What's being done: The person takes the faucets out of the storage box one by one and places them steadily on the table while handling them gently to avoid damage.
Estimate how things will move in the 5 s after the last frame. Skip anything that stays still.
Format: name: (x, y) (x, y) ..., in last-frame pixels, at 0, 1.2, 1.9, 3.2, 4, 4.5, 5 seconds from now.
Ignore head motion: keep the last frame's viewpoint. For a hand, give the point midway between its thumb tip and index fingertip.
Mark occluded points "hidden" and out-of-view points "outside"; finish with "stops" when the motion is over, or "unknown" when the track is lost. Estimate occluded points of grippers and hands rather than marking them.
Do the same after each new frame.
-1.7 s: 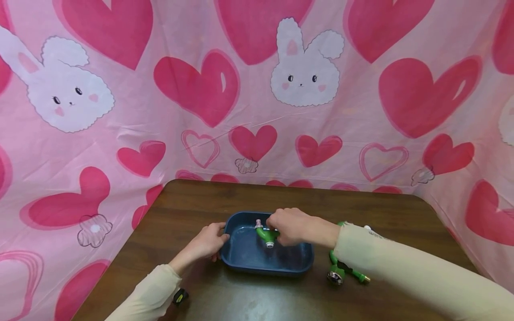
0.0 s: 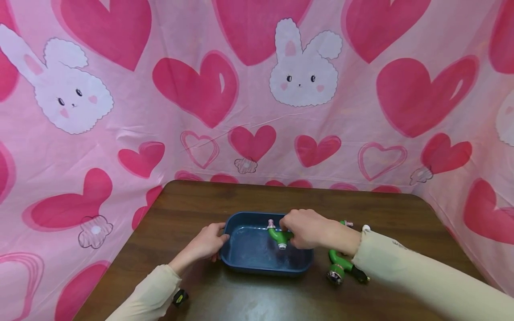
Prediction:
green faucet: (280, 236) (293, 236) (299, 234) (316, 237) (325, 240) (329, 243) (332, 245)
right hand: (287, 243) (300, 242) (309, 240) (324, 246) (334, 250) (340, 252) (344, 255)

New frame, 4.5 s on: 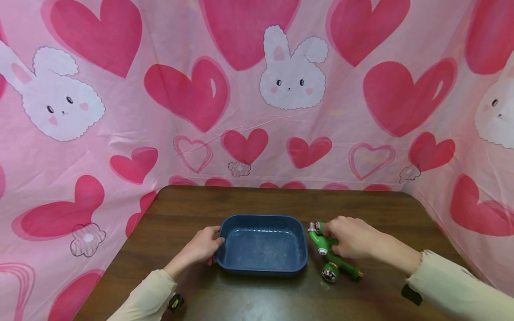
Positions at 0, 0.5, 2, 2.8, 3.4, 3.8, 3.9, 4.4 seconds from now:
green faucet: (321, 242) (324, 244) (343, 254) (355, 257) (364, 260) (368, 266) (369, 268) (373, 273)
right hand: (332, 250) (336, 253) (356, 263) (369, 267) (374, 269) (379, 274) (380, 276) (384, 282)

